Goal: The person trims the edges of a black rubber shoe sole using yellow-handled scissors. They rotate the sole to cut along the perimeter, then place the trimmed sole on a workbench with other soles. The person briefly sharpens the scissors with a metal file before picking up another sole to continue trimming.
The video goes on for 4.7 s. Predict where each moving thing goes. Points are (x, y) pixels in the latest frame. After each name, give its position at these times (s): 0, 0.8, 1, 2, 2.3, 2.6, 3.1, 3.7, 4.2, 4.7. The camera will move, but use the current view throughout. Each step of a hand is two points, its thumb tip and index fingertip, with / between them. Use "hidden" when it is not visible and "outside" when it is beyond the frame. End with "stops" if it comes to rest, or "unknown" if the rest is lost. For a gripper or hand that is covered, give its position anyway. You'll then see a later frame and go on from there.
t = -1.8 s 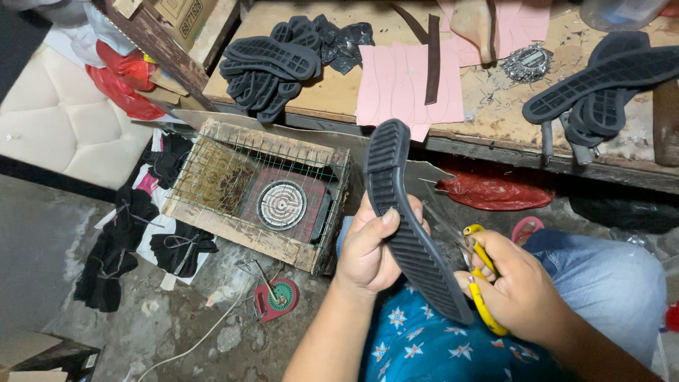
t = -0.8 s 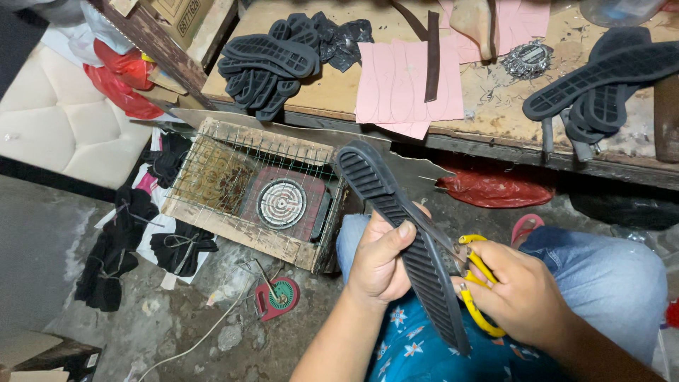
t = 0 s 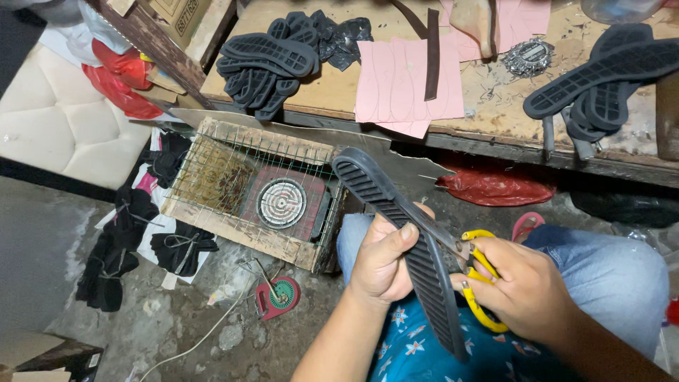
black rubber shoe sole: (418, 248) (426, 250) (425, 251) (423, 241) (421, 256) (441, 272) (452, 280) (456, 283) (452, 270) (449, 252)
yellow-handled scissors: (467, 257) (468, 251) (467, 249) (504, 225) (511, 218) (483, 246) (481, 248) (480, 244) (493, 232) (488, 250)
left hand: (410, 230)/(422, 213) (408, 225)/(415, 203) (409, 224)/(413, 202) (408, 220)/(411, 204) (398, 230)/(404, 207) (403, 224)/(421, 208) (405, 219)/(419, 202) (413, 225)/(426, 200) (421, 227)/(427, 208) (424, 231)/(429, 206)
right hand: (458, 293)/(471, 271) (468, 279)/(471, 246) (464, 280)/(472, 246) (487, 247)/(491, 223) (494, 238)/(506, 217) (478, 279)/(492, 234) (476, 283)/(492, 244) (471, 277)/(486, 234) (479, 264)/(497, 242) (473, 286)/(491, 244)

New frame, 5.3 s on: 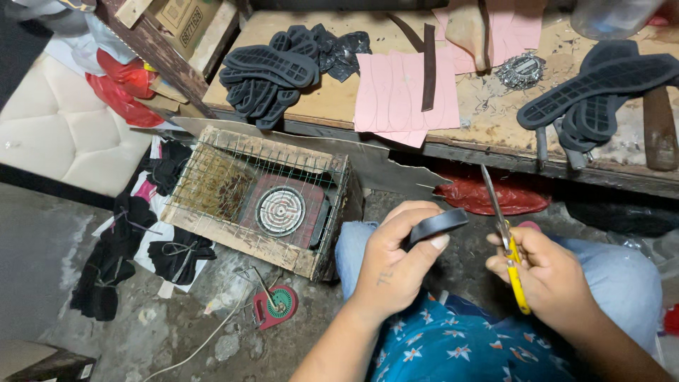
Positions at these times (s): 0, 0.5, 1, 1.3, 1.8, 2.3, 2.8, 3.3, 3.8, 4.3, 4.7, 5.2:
black rubber shoe sole: (435, 231) (426, 229) (426, 232) (426, 234) (426, 236) (428, 238) (429, 239) (433, 244) (402, 100) (380, 198) (379, 204) (383, 208)
yellow-handled scissors: (506, 238) (507, 234) (504, 253) (510, 257) (516, 261) (516, 257) (518, 256) (520, 261) (522, 256) (496, 263) stops
left hand: (442, 243)/(443, 224) (431, 228)/(423, 185) (431, 238)/(430, 210) (433, 241)/(433, 207) (432, 247)/(435, 207) (436, 253)/(443, 208) (437, 256)/(443, 211) (439, 261)/(447, 218) (362, 196)/(353, 176) (414, 228)/(410, 192) (414, 233)/(421, 202) (417, 238)/(424, 209)
right hand: (489, 264)/(492, 242) (489, 268)/(488, 238) (491, 294)/(512, 259) (497, 299)/(519, 266) (508, 306)/(526, 267) (509, 299)/(532, 263) (509, 299)/(526, 255) (516, 302)/(532, 262) (498, 290)/(524, 262) (480, 300)/(498, 255) (472, 304)/(498, 263) (484, 300)/(505, 262)

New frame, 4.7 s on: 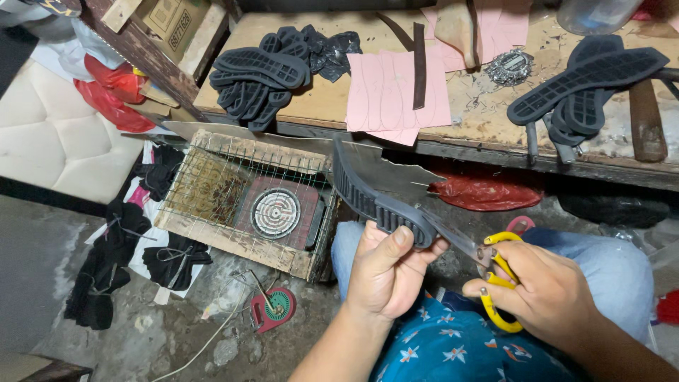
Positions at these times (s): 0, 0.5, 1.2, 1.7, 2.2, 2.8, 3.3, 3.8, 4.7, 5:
black rubber shoe sole: (369, 202) (374, 206) (361, 207) (374, 213) (370, 213) (466, 232) (436, 259) (426, 259) (391, 267) (392, 273)
yellow-handled scissors: (486, 258) (490, 256) (482, 255) (481, 261) (483, 257) (532, 195) (486, 223) (485, 227) (501, 230) (486, 208)
left hand: (404, 230)/(411, 199) (407, 235)/(414, 206) (396, 234)/(399, 213) (398, 235)/(408, 205) (405, 237)/(414, 211) (462, 273)/(438, 268) (387, 223)/(417, 186) (383, 225)/(422, 201) (354, 183)/(391, 170) (419, 218)/(457, 250)
right hand: (465, 299)/(490, 258) (477, 295)/(497, 256) (468, 298)/(487, 254) (463, 299)/(485, 256) (462, 295)/(488, 254) (492, 233)/(500, 212) (480, 254)/(498, 211) (474, 261)/(498, 219) (479, 250)/(483, 219) (469, 238)/(465, 222)

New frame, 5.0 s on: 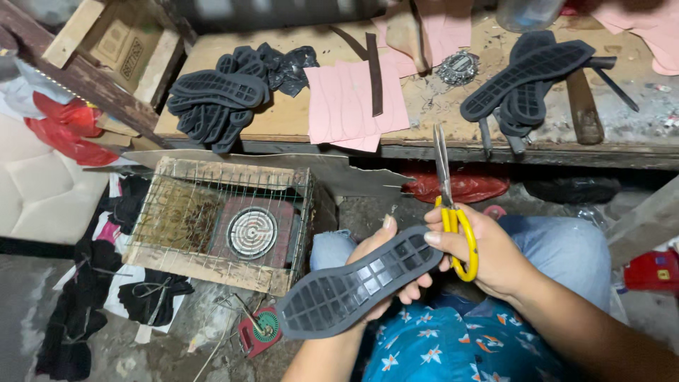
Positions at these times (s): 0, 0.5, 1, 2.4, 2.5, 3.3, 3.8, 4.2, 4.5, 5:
black rubber shoe sole: (366, 279) (350, 243) (337, 249) (354, 245) (364, 248) (394, 244) (392, 244) (394, 245) (404, 254) (416, 264)
yellow-handled scissors: (448, 204) (450, 217) (457, 235) (463, 248) (465, 240) (469, 253) (468, 258) (469, 260) (467, 263) (456, 252)
left hand: (384, 222)/(424, 249) (384, 255)/(354, 198) (367, 262)/(334, 201) (369, 267)/(353, 194) (393, 280)/(361, 197) (311, 206)/(335, 165) (313, 195)/(353, 173) (316, 200)/(336, 181) (353, 218)/(354, 200) (388, 246)/(392, 228)
right hand: (435, 235)/(431, 219) (436, 255)/(443, 219) (451, 274)/(470, 234) (464, 284)/(474, 250) (460, 282)/(462, 249) (457, 284)/(457, 260) (457, 290)/(453, 267) (458, 289)/(455, 265) (455, 286)/(452, 263) (449, 283)/(445, 263)

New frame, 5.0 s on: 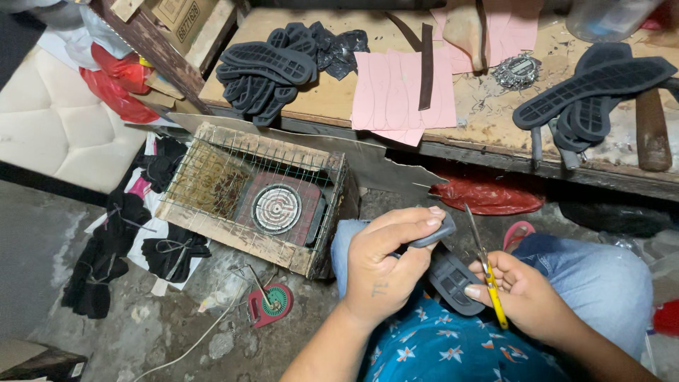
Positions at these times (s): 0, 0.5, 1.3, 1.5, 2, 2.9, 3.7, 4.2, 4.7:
black rubber shoe sole: (446, 267) (448, 249) (625, 88) (601, 92) stops
yellow-handled scissors: (485, 263) (572, 249) outside (645, 145) (470, 262) (480, 227) (486, 232) (487, 230) (488, 250)
left hand: (429, 243)/(438, 226) (342, 200)/(365, 182) (374, 212)/(387, 208) (389, 222)/(401, 218) (473, 252)/(481, 243) (471, 239)/(492, 230) (486, 244)/(484, 255) (484, 243)/(488, 250) (491, 260)/(488, 270)
right hand: (473, 293)/(471, 272) (549, 289)/(539, 263) (666, 113)/(674, 105) (609, 138)/(606, 138) (472, 276)/(465, 270) (515, 228)/(499, 229) (500, 247)/(507, 250) (499, 244)/(505, 254) (506, 253)/(506, 266)

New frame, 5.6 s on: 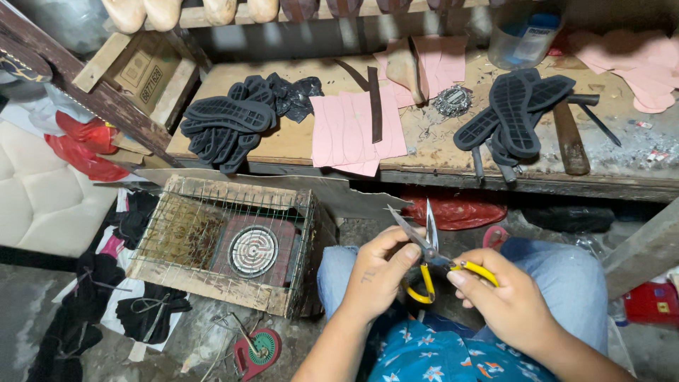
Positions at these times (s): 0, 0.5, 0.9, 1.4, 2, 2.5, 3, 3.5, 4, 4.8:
yellow-handled scissors: (433, 257) (424, 265) (456, 229) (399, 245) (374, 250) (378, 227) (399, 222) (401, 223) (402, 225) (405, 241)
wooden-handled hammer: (568, 129) (568, 129) (568, 129) (568, 129) (590, 113) (595, 156) (445, 241) (444, 244) (508, 245) (496, 241)
left hand: (416, 252)/(422, 244) (389, 230)/(407, 231) (451, 279)/(459, 301) (411, 251)/(420, 244) (400, 269)/(405, 258) (404, 245)/(408, 234) (425, 247)/(427, 253) (424, 250)/(425, 255) (436, 258)/(424, 262) (388, 241)/(389, 248)
right hand: (458, 280)/(456, 269) (452, 293)/(454, 275) (476, 252)/(472, 240) (460, 279)/(449, 257) (567, 132)/(601, 121) (575, 193)/(582, 171) (443, 262)/(446, 238) (441, 270)/(436, 254) (464, 248)/(471, 239) (467, 249)/(465, 236)

